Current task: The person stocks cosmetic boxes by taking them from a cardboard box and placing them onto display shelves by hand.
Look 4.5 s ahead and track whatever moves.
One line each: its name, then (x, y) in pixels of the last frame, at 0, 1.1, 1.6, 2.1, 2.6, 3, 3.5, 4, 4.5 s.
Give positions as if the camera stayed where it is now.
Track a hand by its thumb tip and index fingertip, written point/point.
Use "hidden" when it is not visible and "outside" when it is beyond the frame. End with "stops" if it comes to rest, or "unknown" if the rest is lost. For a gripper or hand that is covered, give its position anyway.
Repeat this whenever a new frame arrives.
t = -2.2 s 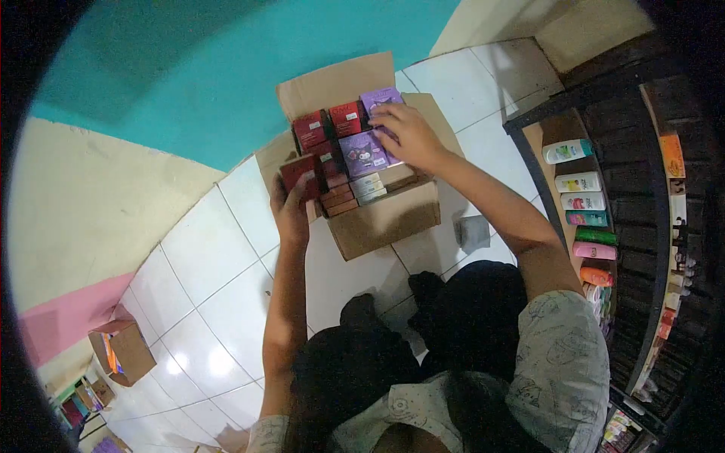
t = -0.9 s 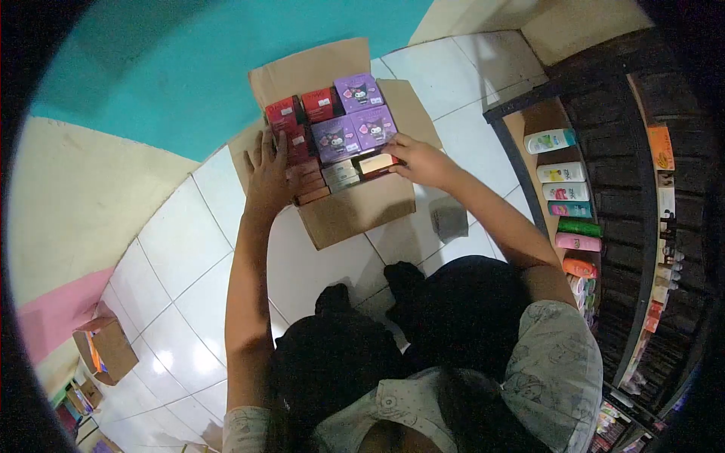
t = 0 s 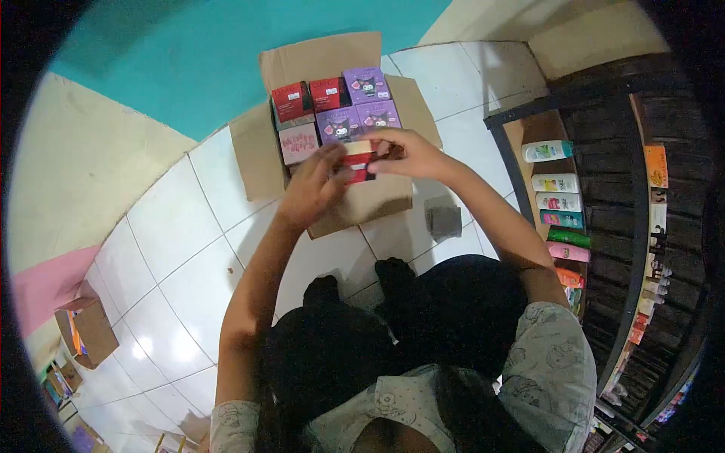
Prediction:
dark red box with gold edge: (356, 160) (378, 163) stops
dark red box with price sticker: (290, 101) (290, 101) (290, 101) (290, 101) (290, 98) (314, 87) (335, 89) stops
left hand: (345, 185)/(348, 160) (355, 190)/(362, 166) (364, 188)/(364, 161) (354, 188)/(360, 164) (292, 118)/(286, 92) (304, 108)/(306, 80) (326, 105)/(332, 77) (221, 143)/(206, 120) unknown
right hand: (374, 167)/(365, 139) (382, 192)/(384, 161) (382, 183)/(391, 163) (395, 165)/(398, 153) (417, 143)/(413, 134) (431, 151)/(427, 145) (430, 154)/(425, 146) (504, 66)/(505, 54) unknown

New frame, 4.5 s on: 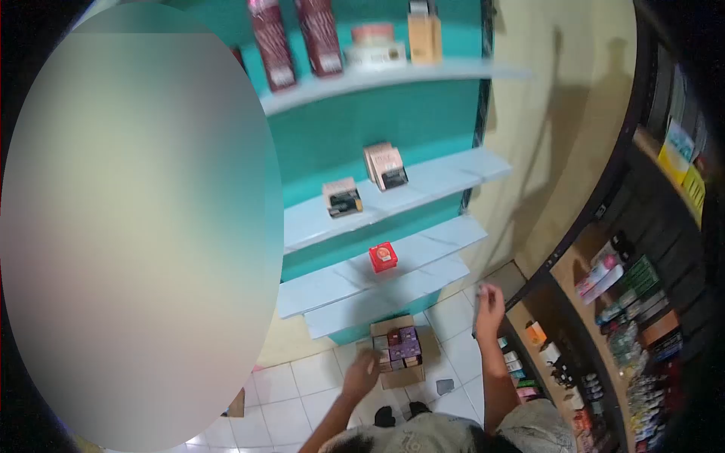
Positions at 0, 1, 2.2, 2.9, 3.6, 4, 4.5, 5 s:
white square box: hidden (186, 101) (343, 356) (380, 340) stops
white square box: hidden (158, 112) (324, 354) (379, 336) (383, 356) stops
red box with copper edge: hidden (192, 99) (363, 341) (418, 365) (414, 367) (413, 362) (423, 351) (425, 356)
left hand: (376, 363)/(378, 357) (161, 92)/(146, 96) (325, 356)/(304, 340) (372, 335)/(367, 336) (376, 352)/(372, 346) (378, 349)/(373, 342) (381, 353)/(377, 345) (416, 374)/(417, 361)
right hand: (486, 291)/(485, 288) (208, 94)/(196, 72) (371, 352)/(366, 323) (421, 350)/(416, 357) (417, 352)/(412, 360) (418, 355)/(415, 354) (425, 352)/(430, 346) (428, 358)/(432, 350)

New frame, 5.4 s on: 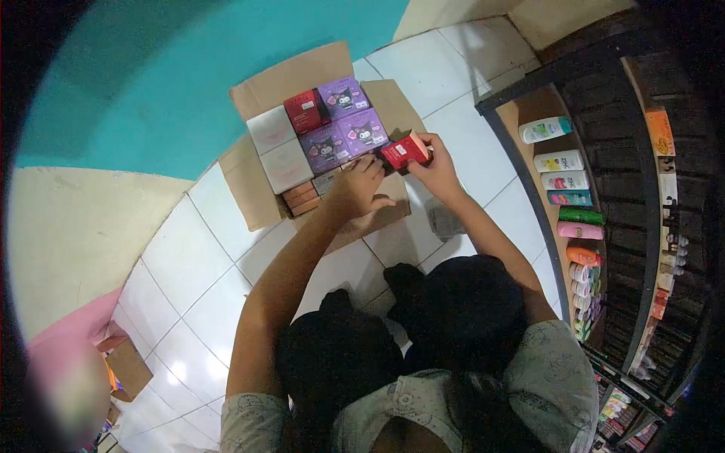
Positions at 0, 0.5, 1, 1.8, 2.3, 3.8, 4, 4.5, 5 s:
red box with copper edge: (406, 152) (396, 128) (353, 99) (339, 95) stops
small bright red-orange box: hidden hidden hidden hidden hidden (366, 173) (390, 157) (379, 160) (376, 163)
left hand: (391, 205)/(381, 169) (350, 215)/(346, 184) (344, 212)/(344, 187) (346, 214)/(342, 188) (144, 81)/outside (346, 169)/(364, 171) (373, 183)/(368, 169) (375, 209)/(365, 178) (374, 208)/(363, 181)
right hand: (408, 162)/(414, 138) (405, 137)/(414, 120) (355, 89)/(349, 78) (348, 69)/(346, 62) unknown

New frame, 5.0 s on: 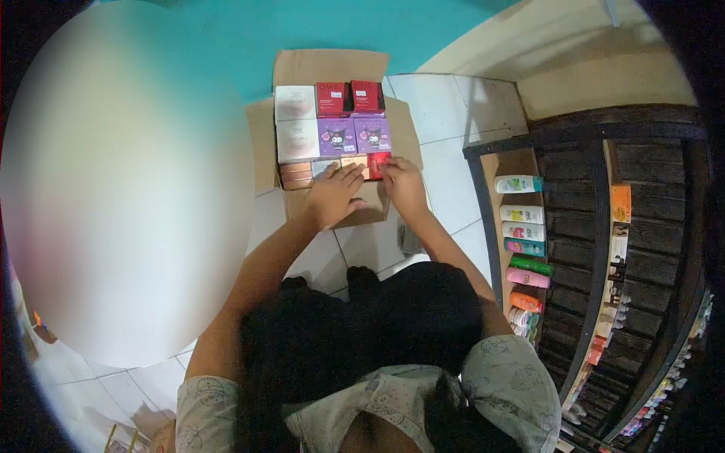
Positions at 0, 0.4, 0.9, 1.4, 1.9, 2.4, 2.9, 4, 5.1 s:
right hand: (384, 172)/(383, 167) (378, 181)/(379, 178) (510, 122)/(510, 105) unknown

